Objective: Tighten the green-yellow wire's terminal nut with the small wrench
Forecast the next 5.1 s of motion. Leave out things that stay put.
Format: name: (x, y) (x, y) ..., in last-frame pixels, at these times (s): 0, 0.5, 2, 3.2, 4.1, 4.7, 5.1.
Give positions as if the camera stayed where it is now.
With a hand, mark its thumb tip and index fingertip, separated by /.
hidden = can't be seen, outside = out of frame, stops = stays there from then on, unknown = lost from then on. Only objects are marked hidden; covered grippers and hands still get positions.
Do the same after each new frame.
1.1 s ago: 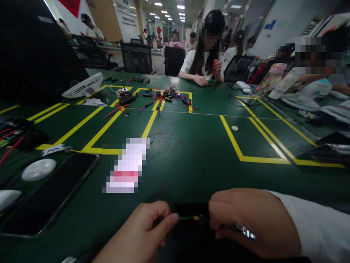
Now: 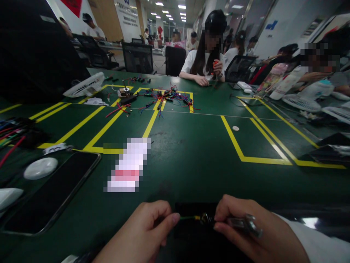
small silver wrench: (235, 221) (235, 226) (236, 226) (237, 225) (245, 225) (234, 225) (233, 220)
right hand: (219, 224)/(221, 230) (224, 233)/(219, 235) (222, 233)/(221, 236) (224, 229)/(220, 234) (226, 228)/(228, 231) (222, 227)/(221, 233) (221, 226)/(220, 229)

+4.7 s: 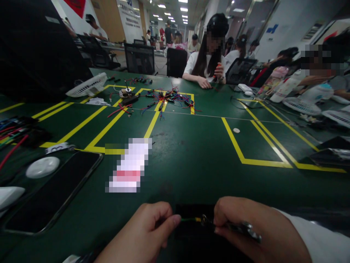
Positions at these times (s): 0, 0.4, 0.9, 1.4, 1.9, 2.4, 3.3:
small silver wrench: (235, 227) (234, 222) (245, 233) (236, 229) (233, 219) (240, 233) (239, 238)

